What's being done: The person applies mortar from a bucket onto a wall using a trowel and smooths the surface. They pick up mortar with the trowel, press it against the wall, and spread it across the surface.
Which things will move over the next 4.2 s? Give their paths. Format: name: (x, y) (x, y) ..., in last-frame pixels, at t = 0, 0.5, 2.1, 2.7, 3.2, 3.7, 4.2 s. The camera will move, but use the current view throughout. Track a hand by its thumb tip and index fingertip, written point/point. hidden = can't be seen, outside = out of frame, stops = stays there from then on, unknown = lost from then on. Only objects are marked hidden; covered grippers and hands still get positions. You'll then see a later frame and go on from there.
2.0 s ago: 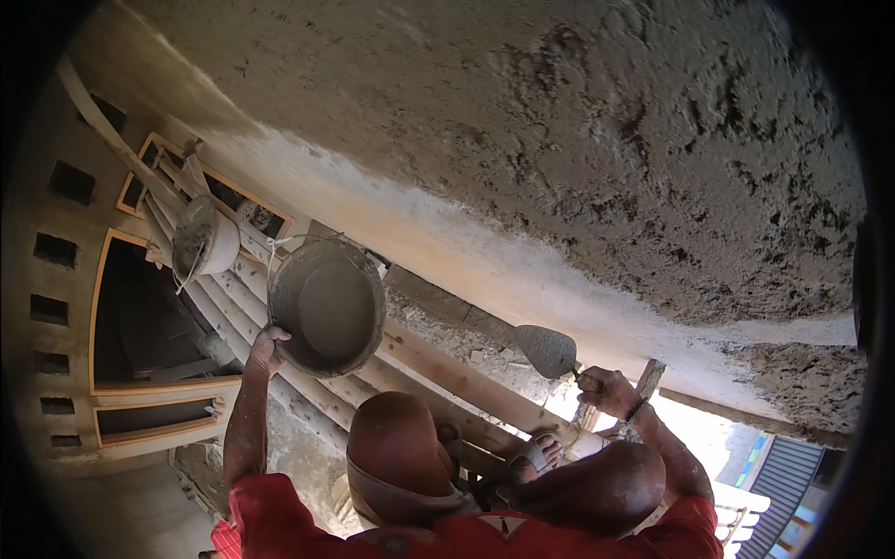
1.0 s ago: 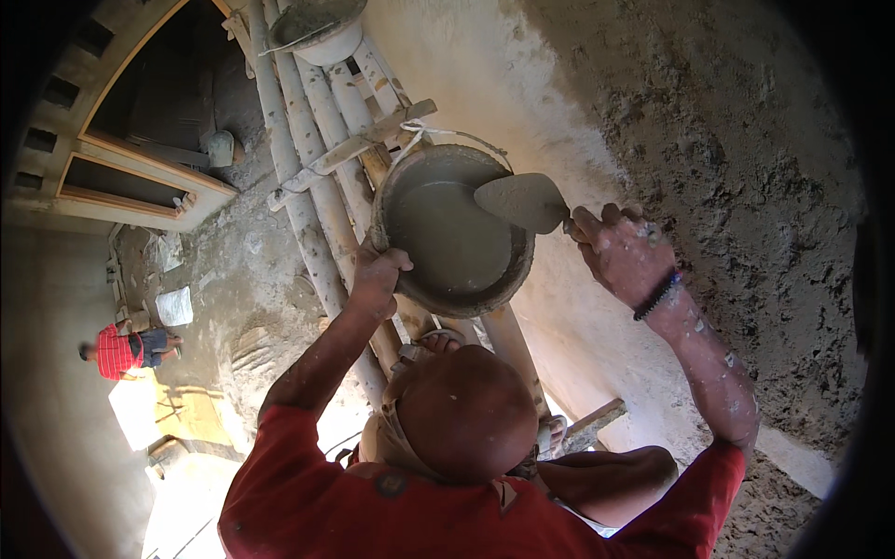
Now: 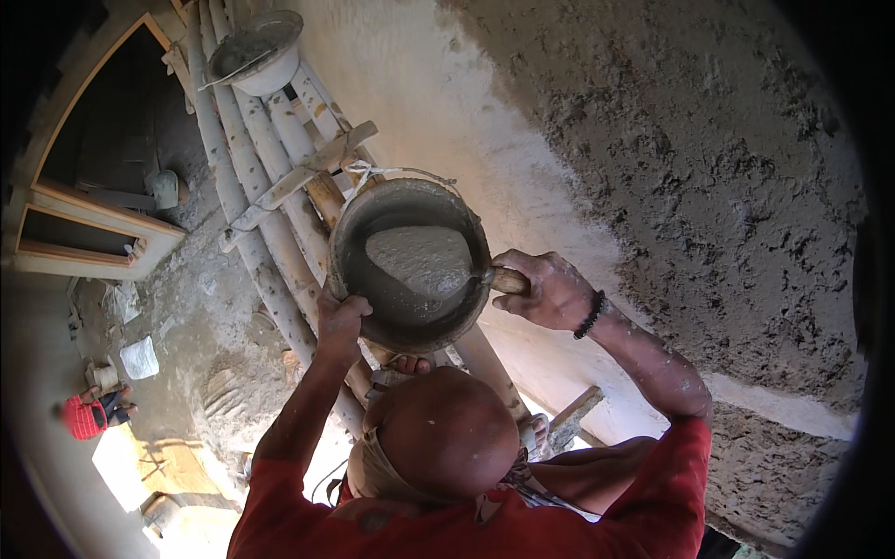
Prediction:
metal trowel with wooden handle: (432, 263) (590, 138) (696, 55) (453, 259) (420, 268) (596, 28) (444, 250)
right hand: (504, 302)/(499, 268) (640, 192)/(633, 178) (738, 138)/(738, 114) (492, 294)/(478, 268) (503, 295)/(485, 265) (641, 96)/(638, 76) (499, 281)/(484, 260)

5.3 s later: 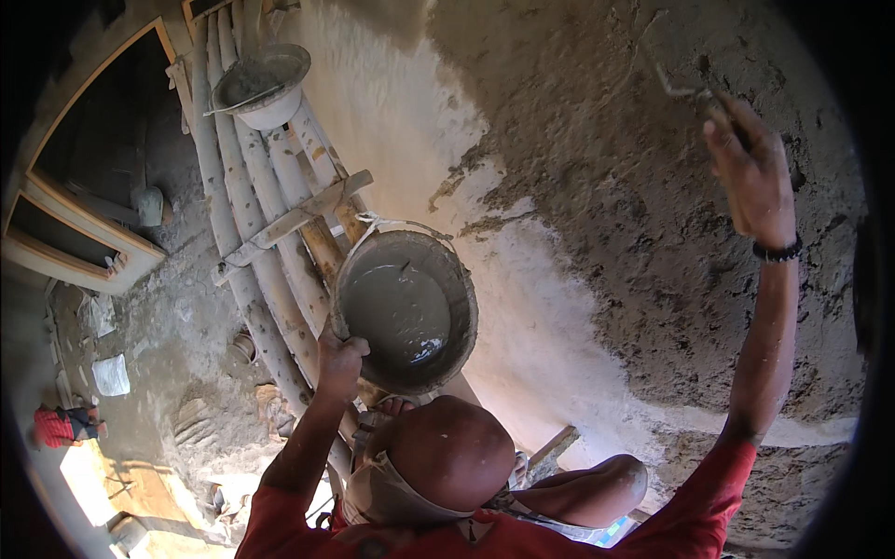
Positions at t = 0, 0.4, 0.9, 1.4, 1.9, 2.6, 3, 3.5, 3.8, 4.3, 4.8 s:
mortar-coated bucket with white rope handle: (404, 310) (391, 295) (363, 262) (349, 262) (352, 267) stops
metal trowel with wooden handle: (657, 64) (425, 264) (373, 284) (413, 152) (416, 202) (363, 272) (407, 107) (430, 189) (391, 266) (365, 251) (527, 20)
left hand: (362, 346)/(360, 310) (358, 324)/(351, 286) (331, 300)/(321, 260) (318, 305)/(312, 275) (327, 307)/(320, 276) (328, 312)/(318, 276) (324, 310)/(315, 276) (332, 310)/(323, 277) (338, 309)/(327, 274) (323, 309)/(314, 276) (325, 306)/(316, 274)
right hand: (701, 133)/(699, 111) (484, 293)/(471, 278) (436, 308)/(421, 280) (504, 174)/(496, 157) (497, 220)/(485, 196) (431, 292)/(415, 263) (513, 127)/(506, 113) (511, 204)/(497, 181) (436, 285)/(422, 268) (441, 275)/(422, 242) (552, 52)/(570, 39)

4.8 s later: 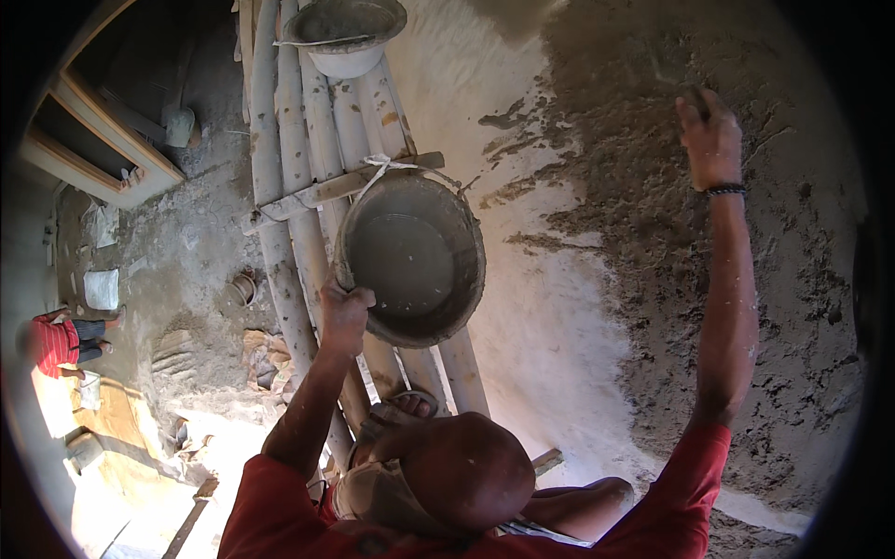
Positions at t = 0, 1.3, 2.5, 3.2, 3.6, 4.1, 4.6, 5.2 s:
metal trowel with wooden handle: (654, 61) (454, 154) (411, 278) (512, 70) (537, 67) (439, 271) (431, 244) outside
left hand: (368, 293)/(364, 256) (365, 297)/(361, 259) (378, 299)/(374, 263) (366, 296)/(364, 260) (368, 299)/(364, 260) (383, 303)/(376, 261) (369, 300)/(364, 259) (371, 298)/(369, 261)
right hand: (671, 104)/(687, 95) (548, 212)/(545, 167) (466, 312)/(456, 281) (582, 94)/(584, 91) (609, 125)/(610, 107) (476, 299)/(467, 278) (506, 285)/(500, 248) (699, 7)/(711, 6)

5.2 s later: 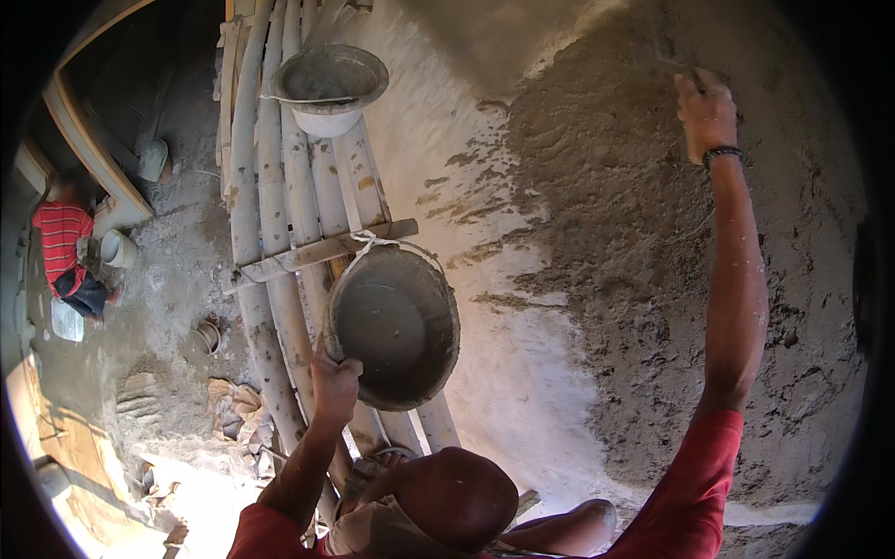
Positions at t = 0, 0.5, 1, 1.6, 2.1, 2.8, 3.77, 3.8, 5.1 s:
mortar-coated bucket with white rope handle: (390, 326) (393, 330) (399, 338) (394, 331) (406, 342) (501, 394) (450, 397) (455, 398) (475, 400)
metal trowel with wooden handle: (660, 45) (452, 308) (387, 350) (523, 196) (582, 262) (472, 403) (661, 322) (648, 334) (563, 395)
left hand: (355, 363)/(352, 328) (366, 371)/(359, 332) (365, 374)/(360, 336) (357, 366)/(352, 333) (367, 377)/(366, 339) (456, 409)/(461, 367) (407, 424)/(412, 382) (413, 424)/(419, 382) (430, 424)/(437, 382)
right hand: (675, 83)/(685, 77) (517, 330)/(507, 315) (434, 380)/(424, 354) (610, 261)/(604, 231) (641, 320)/(634, 296) (504, 436)/(498, 411) (678, 389)/(687, 363) (667, 400)/(675, 374) (614, 436)/(611, 419)

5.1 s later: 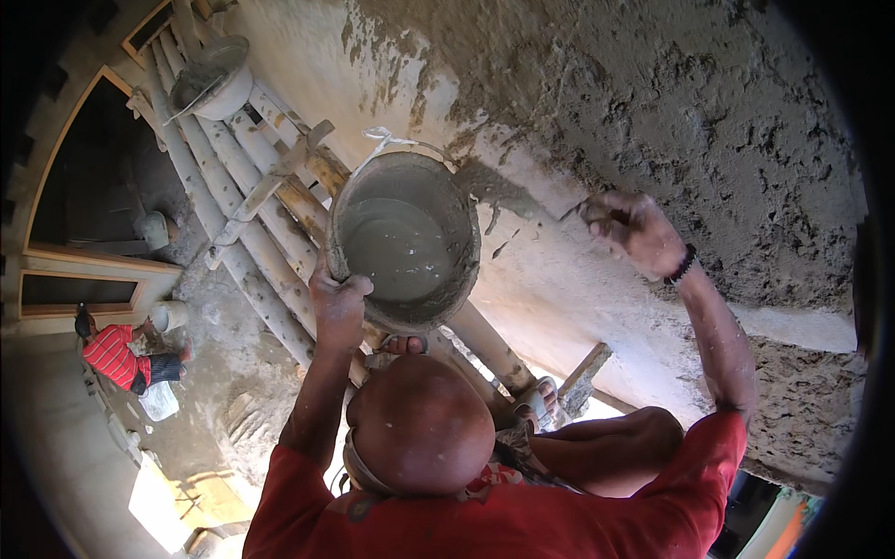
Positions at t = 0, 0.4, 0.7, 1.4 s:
mortar-coated bucket with white rope handle: (404, 240) (417, 242) (455, 228) (382, 226)
metal trowel with wooden handle: (509, 194) (533, 198) (489, 204) (431, 200)
left hand: (362, 283)/(354, 238) (381, 282)/(374, 233) (412, 258)/(405, 205) (348, 271)/(336, 222)
right hand: (606, 225)/(591, 204) (619, 241)/(608, 206) (547, 253)/(527, 231) (567, 230)/(547, 180)

